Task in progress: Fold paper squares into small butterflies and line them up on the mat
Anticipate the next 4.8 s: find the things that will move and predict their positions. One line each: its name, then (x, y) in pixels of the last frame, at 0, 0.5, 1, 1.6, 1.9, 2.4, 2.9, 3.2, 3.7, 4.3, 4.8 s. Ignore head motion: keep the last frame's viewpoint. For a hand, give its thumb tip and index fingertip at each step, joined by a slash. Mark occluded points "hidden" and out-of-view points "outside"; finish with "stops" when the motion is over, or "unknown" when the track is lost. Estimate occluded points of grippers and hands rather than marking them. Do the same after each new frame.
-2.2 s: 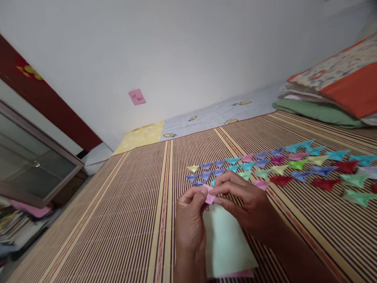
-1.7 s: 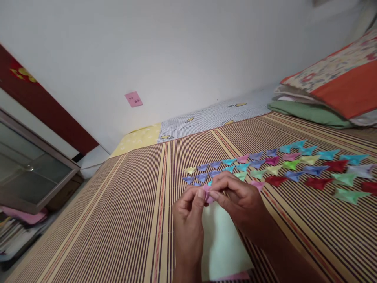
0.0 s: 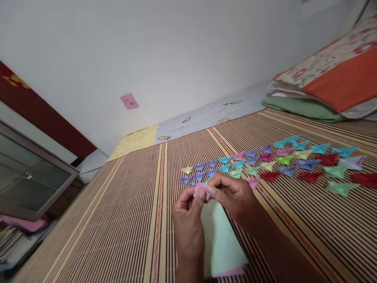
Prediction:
left hand: (204, 189)/(207, 192) (211, 190)/(212, 197) (205, 189)/(205, 190) (202, 190)/(205, 188) (201, 190)/(201, 186) (194, 189)/(194, 185) (201, 191)/(199, 188) (201, 189)/(200, 189) (202, 189)/(203, 193) (205, 190)/(206, 195) (200, 188)/(203, 197)
right hand: (206, 186)/(209, 196) (211, 184)/(213, 189) (205, 189)/(208, 195) (208, 188)/(204, 189) (211, 186)/(204, 191) (204, 192)/(197, 192) (204, 190)/(207, 196) (203, 189)/(208, 197) (203, 189)/(207, 190) (208, 187)/(208, 198) (206, 187)/(209, 199)

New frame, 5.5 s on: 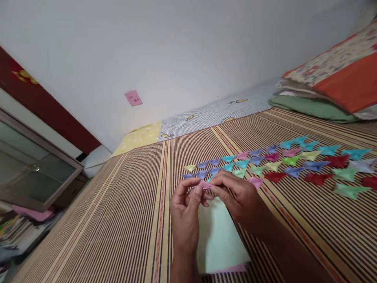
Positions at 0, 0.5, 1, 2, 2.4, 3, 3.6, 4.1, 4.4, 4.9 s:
pink paper butterfly: (205, 186) (205, 192) (211, 196) (212, 194) (210, 190) (214, 188) (223, 203) (225, 204) (215, 196) (218, 199)
left hand: (200, 184)/(201, 182) (209, 189)/(208, 189) (212, 190)/(217, 193) (212, 187)/(215, 196) (209, 185)/(207, 188) (211, 190)/(214, 189) (215, 188)/(211, 184) (223, 193)/(223, 194) (212, 186)/(213, 185) (215, 189)/(218, 195)
right hand: (211, 185)/(211, 196) (211, 188)/(210, 189) (215, 188)/(212, 194) (220, 181)/(221, 191) (223, 178)/(223, 188) (223, 185)/(218, 186) (227, 187)/(226, 196) (223, 186)/(223, 190) (220, 191)/(220, 198) (222, 189)/(225, 199)

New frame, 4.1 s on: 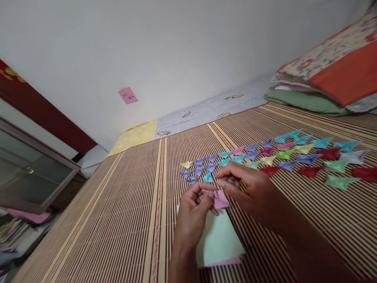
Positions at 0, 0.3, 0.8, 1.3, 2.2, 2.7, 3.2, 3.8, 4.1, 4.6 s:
pink paper butterfly: (219, 200) (209, 192) (212, 195) (211, 196) (212, 196) (211, 197) (209, 191) (213, 185) stops
left hand: (217, 189)/(217, 190) (207, 183)/(208, 181) (209, 186)/(212, 191) (217, 191)/(217, 195) (212, 189)/(214, 196) (212, 189)/(214, 195) (211, 187)/(213, 192) (207, 187)/(213, 187) (210, 187)/(217, 186) (214, 184)/(202, 169)
right hand: (217, 182)/(217, 186) (215, 187)/(215, 194) (216, 185)/(219, 195) (215, 186)/(218, 195) (216, 187)/(219, 197) (215, 185)/(217, 195) (214, 184)/(214, 192) (223, 181)/(222, 185) (223, 181)/(223, 186) (222, 179)/(226, 184)

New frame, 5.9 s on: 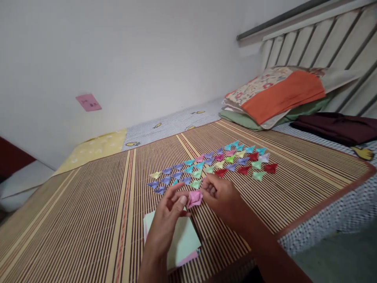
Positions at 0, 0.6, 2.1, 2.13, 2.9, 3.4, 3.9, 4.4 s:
pink paper butterfly: (194, 198) (174, 201) (177, 197) (177, 197) (179, 197) (182, 199) (238, 184) (232, 178)
left hand: (185, 193)/(184, 184) (174, 189)/(178, 184) (179, 194)/(183, 185) (180, 194)/(184, 185) (174, 191)/(178, 188) (173, 190)/(174, 186) (181, 193)/(181, 190) (182, 194)/(182, 191)
right hand: (204, 191)/(206, 194) (185, 196)/(182, 200) (184, 197)/(184, 202) (184, 196)/(184, 202) (187, 195)/(184, 197) (186, 193)/(187, 201) (239, 179)/(238, 184) (230, 174)/(230, 170)

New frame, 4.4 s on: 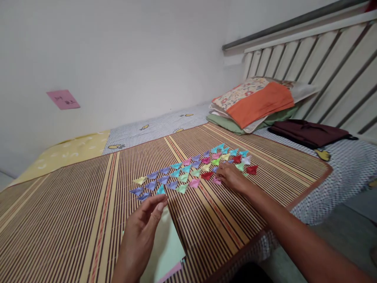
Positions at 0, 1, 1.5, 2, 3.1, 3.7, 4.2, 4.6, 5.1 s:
pink paper butterfly: (217, 182) (216, 181) (216, 180) (216, 180) (180, 215) (179, 211) (174, 210) (179, 209) (171, 210)
left hand: (164, 202)/(166, 198) (159, 203)/(162, 199) (157, 205)/(161, 199) (145, 205)/(148, 200) (180, 210)/(182, 205) (185, 214)/(184, 202) (183, 209)/(183, 202) (182, 208)/(182, 204) (175, 205)/(174, 207)
right hand: (215, 178)/(216, 174) (213, 177)/(212, 171) (212, 177)/(211, 171) (213, 176)/(213, 171) (185, 217)/(184, 217) (184, 214)/(182, 219) (182, 208)/(178, 214) (187, 203)/(183, 204) (180, 205)/(179, 211)

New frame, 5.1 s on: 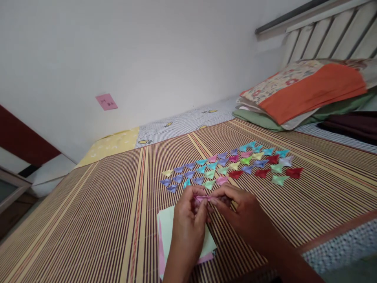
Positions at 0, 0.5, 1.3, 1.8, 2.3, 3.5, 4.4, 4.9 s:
pink paper butterfly: (203, 200) (210, 198) (215, 195) (251, 180) (248, 180) stops
left hand: (208, 197)/(207, 198) (206, 199)/(214, 206) (210, 198)/(200, 180) (212, 202)/(209, 194) (213, 203)/(212, 197) (212, 205)/(213, 198) unknown
right hand: (213, 197)/(212, 203) (215, 197)/(218, 206) (227, 192)/(229, 199) (252, 175)/(253, 171) (250, 173)/(250, 167) (244, 177)/(246, 176) outside (209, 228)/(210, 220)

